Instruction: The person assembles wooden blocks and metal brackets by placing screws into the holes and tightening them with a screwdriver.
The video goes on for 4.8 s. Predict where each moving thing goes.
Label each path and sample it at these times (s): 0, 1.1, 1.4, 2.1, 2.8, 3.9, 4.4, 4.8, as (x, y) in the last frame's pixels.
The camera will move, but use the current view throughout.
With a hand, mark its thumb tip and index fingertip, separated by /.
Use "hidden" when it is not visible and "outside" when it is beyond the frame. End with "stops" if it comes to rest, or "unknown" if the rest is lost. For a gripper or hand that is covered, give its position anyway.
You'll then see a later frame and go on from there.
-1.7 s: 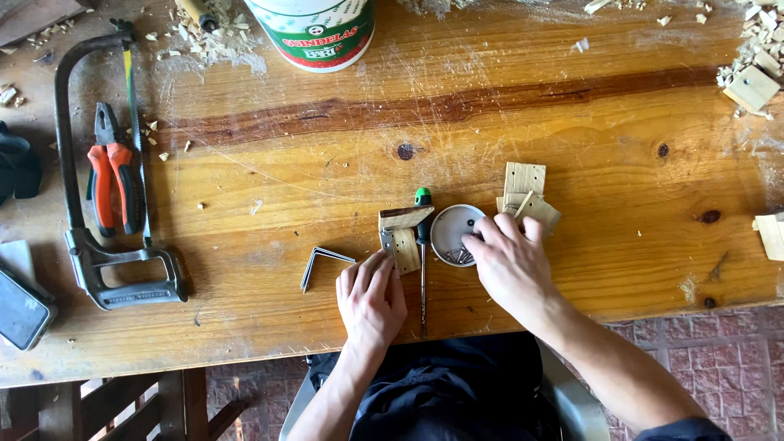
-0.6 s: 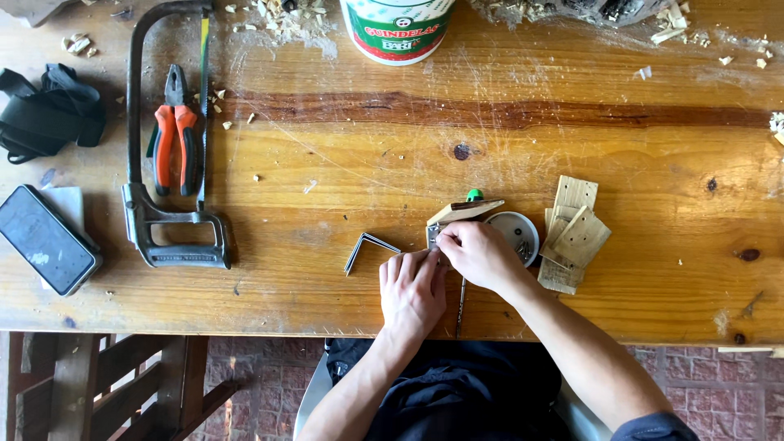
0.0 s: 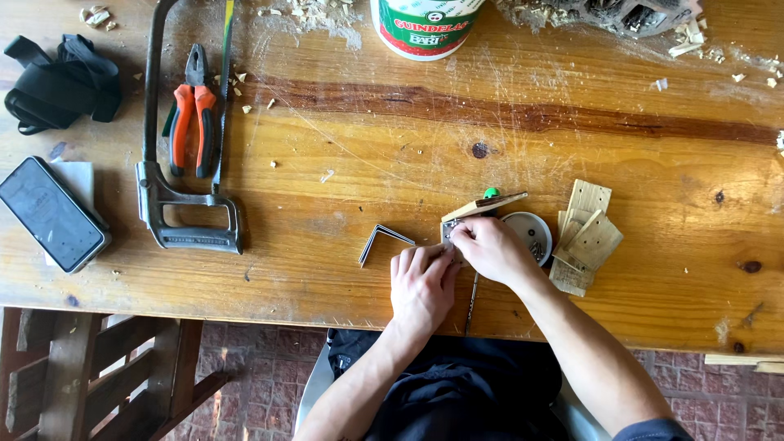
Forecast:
screwdriver with green and black handle: (475, 279) (475, 279) (481, 252) (553, 253) (511, 241) (501, 242) (500, 237) (500, 235)
L-shaped assembly of wooden pieces and bracket: (466, 213) (456, 227) (461, 227) (466, 216) stops
right hand: (455, 235)/(460, 252) (468, 237)/(480, 249) (470, 258)/(482, 266) (518, 249)/(513, 240) (477, 234)/(482, 228) (462, 243)/(467, 236) (473, 236)/(467, 229) (469, 238)/(465, 229)

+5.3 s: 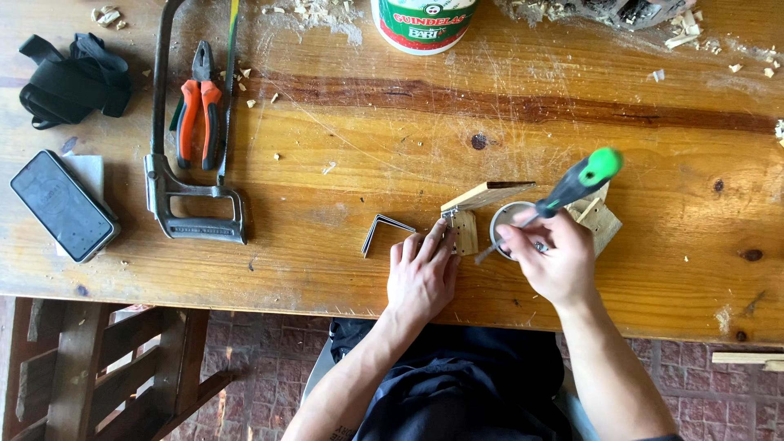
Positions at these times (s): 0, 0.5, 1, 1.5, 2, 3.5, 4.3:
screwdriver with green and black handle: (548, 207) (496, 247) stops
L-shaped assembly of wooden pieces and bracket: (467, 206) (468, 202) (467, 208) (472, 211) (460, 220) (387, 148) (387, 148)
small square wooden block with holes: (601, 227) (601, 227) (601, 227) (601, 227) (601, 227) (601, 227) (615, 236)
left hand: (457, 257)/(454, 231) (463, 257)/(454, 233) (461, 257)/(453, 235) (453, 254)/(445, 229) (415, 255)/(421, 236) (372, 212)/(363, 188) (584, 260)/(584, 233)
right hand: (500, 232)/(508, 225) (488, 265)/(496, 259) (513, 232)/(535, 229) (522, 226)/(515, 209) (518, 242)/(511, 228) (487, 204)/(502, 179) (590, 270)/(601, 255)

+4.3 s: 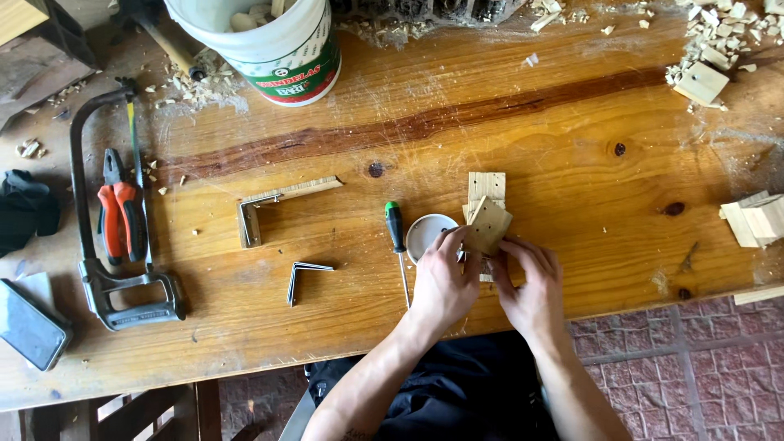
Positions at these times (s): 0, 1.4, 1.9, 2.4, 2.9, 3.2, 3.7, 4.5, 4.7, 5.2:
metal corner bracket: hidden hidden (337, 289) (367, 258) (366, 257) (367, 264) (366, 269) (362, 279) (336, 282) (364, 302)
small square wooden block with holes: (489, 227) (370, 261) (372, 263) (383, 265) (381, 262) (387, 269) (387, 275) (381, 288) (359, 296) (386, 323)
small square wooden block with holes: hidden (334, 281) (334, 281) (334, 281) (334, 281) (334, 281) (334, 281) (334, 281) (358, 279) (374, 270)
nested metal corner brackets: (299, 268) (293, 265) (264, 273) stops
left hand: (475, 255)/(471, 228) (294, 293)/(282, 287) (327, 261)/(318, 261) (360, 267)/(347, 257) (373, 274)/(357, 265) (377, 289)/(372, 277) (377, 291)/(370, 276) (367, 286)/(365, 275) (342, 295)/(341, 289) (367, 319)/(349, 285)
right hand: (495, 260)/(499, 243) (381, 287)/(387, 272) (372, 275)/(367, 249) (371, 239)/(370, 236) (368, 244)/(364, 236) (364, 249)/(355, 242) (362, 256)/(358, 248) (364, 264)/(360, 257) (378, 270)/(373, 255) (379, 264)/(379, 251)

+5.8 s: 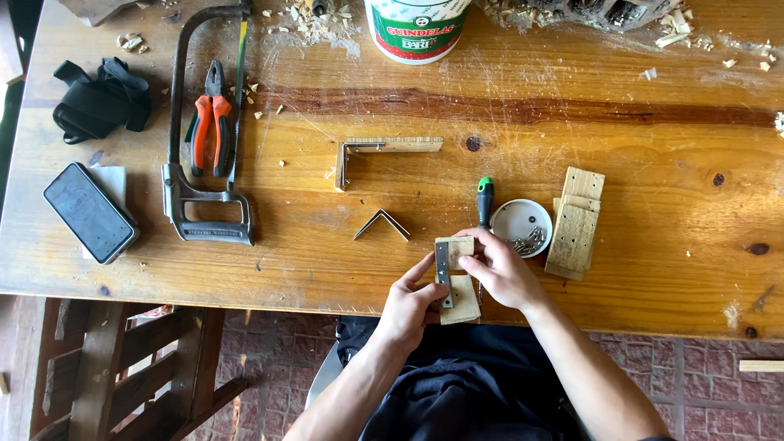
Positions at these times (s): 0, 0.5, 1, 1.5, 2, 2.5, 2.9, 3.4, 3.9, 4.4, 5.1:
screwdriver with green and black handle: (484, 223) (484, 223) (484, 223) (484, 223) (484, 223) (484, 223) (484, 223) (484, 223) (484, 223) (482, 227) (541, 226)
metal corner bracket: (443, 271) (446, 270) (437, 261) (445, 230) (447, 222) (449, 227) (450, 230) (450, 225) stops
small square wooden block with holes: (461, 300) (461, 300) (455, 283) (455, 241) (458, 242) (460, 242) (460, 243) (464, 228) (464, 228) (464, 237) (464, 236)
small square wooden block with holes: (458, 254) (461, 255) (443, 207) (443, 188) stops
left hand: (447, 288)/(433, 251) (452, 288)/(446, 256) (440, 277)/(423, 244) (447, 237)/(433, 229) (442, 237)/(433, 227) (449, 268)/(440, 241) (450, 267)/(446, 248) (457, 263)/(446, 243) (453, 254)/(453, 241) (454, 250)/(452, 245) (454, 248)/(453, 244)
right hand: (462, 257)/(458, 236) (460, 260)/(454, 238) (451, 212)/(457, 191) (485, 221)/(491, 210) (516, 242)/(514, 239) (514, 240)/(509, 233) (503, 234)/(504, 229) (463, 244)/(462, 249) (467, 249)/(459, 251) (473, 259)/(488, 264) (497, 235)/(498, 236)

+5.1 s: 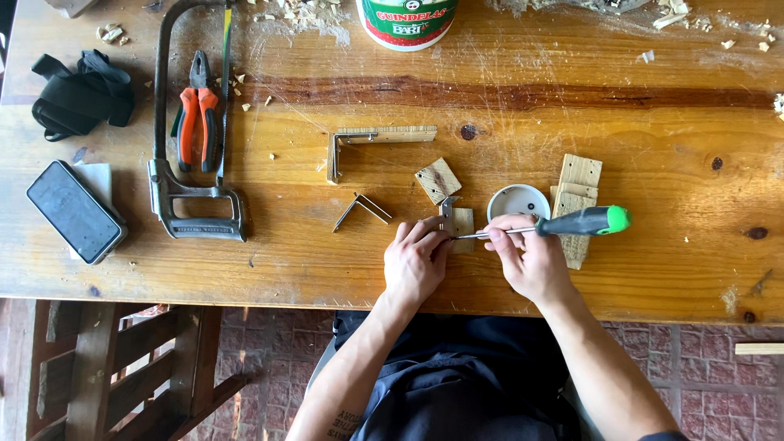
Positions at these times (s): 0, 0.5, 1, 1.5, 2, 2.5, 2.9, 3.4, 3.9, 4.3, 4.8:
screwdriver with green and black handle: (541, 228) (530, 240) (521, 243) (504, 245) (499, 256) (485, 250) (499, 242) (499, 241) (495, 222) (489, 222) (496, 199)
right hand: (494, 228)/(495, 229) (481, 235)/(489, 235) (473, 237)/(481, 237) (471, 242)/(465, 234) (467, 246)/(466, 243) (463, 246)/(460, 241) (457, 244)/(456, 236) (457, 239)/(471, 235) (483, 247)/(493, 244) (474, 258)/(487, 242) (523, 231)/(518, 230)

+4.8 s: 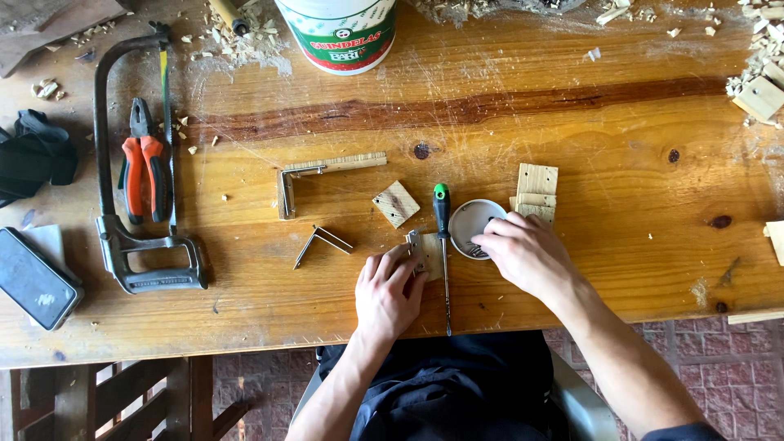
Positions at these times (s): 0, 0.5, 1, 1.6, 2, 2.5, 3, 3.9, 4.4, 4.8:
screwdriver with green and black handle: (443, 246) (443, 246) (443, 246) (443, 246) (443, 246) (443, 246) (430, 250) (471, 238) (442, 245) (425, 249)
right hand: (485, 244)/(480, 243) (480, 249)/(482, 246) (479, 249)/(485, 252) (471, 241)/(471, 240) (421, 248)/(418, 248) (410, 249)/(407, 245) (434, 281)/(452, 282) (444, 236)/(445, 230) (426, 241)/(425, 234) (415, 240)/(413, 234)

